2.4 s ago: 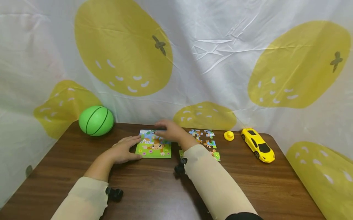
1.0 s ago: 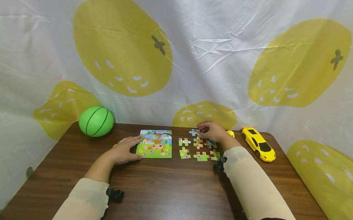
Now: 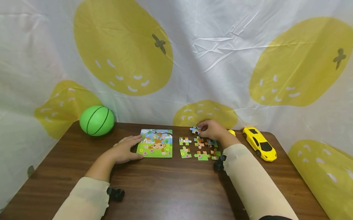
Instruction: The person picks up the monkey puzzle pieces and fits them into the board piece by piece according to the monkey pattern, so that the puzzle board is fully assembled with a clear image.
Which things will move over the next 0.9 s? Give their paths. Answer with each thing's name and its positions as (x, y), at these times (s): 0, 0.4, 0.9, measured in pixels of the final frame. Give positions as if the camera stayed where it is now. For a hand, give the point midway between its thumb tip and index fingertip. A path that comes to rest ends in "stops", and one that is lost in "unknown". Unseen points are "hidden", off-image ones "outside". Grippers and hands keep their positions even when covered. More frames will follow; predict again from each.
blue puzzle piece with monkey tail: (195, 130) (189, 127) (172, 128)
right hand: (198, 129) (192, 127) (177, 127)

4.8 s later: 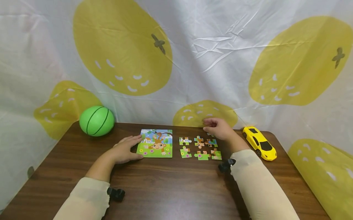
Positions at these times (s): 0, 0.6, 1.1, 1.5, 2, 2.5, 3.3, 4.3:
blue corner puzzle piece with branch: (210, 133) (210, 132) (210, 132) (209, 131) (209, 130) (209, 131) (204, 131) (172, 131)
right hand: (204, 124) (209, 127) (210, 130) (209, 130) (208, 130) (208, 130) (205, 129) (175, 130)

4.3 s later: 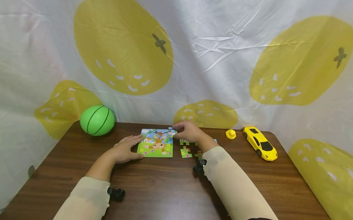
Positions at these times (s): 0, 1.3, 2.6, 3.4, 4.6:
right hand: (175, 130) (169, 133) (178, 131) (187, 137) (186, 137)

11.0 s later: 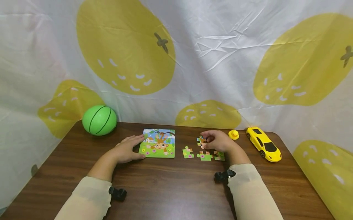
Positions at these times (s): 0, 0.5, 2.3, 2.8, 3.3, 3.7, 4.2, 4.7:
puzzle piece with monkey face: (202, 142) (202, 143) (200, 143) (200, 140) (194, 138) (178, 139) (163, 141) (159, 142)
right hand: (202, 138) (203, 139) (201, 139) (202, 135) (197, 132) (181, 132) (167, 134) (161, 134)

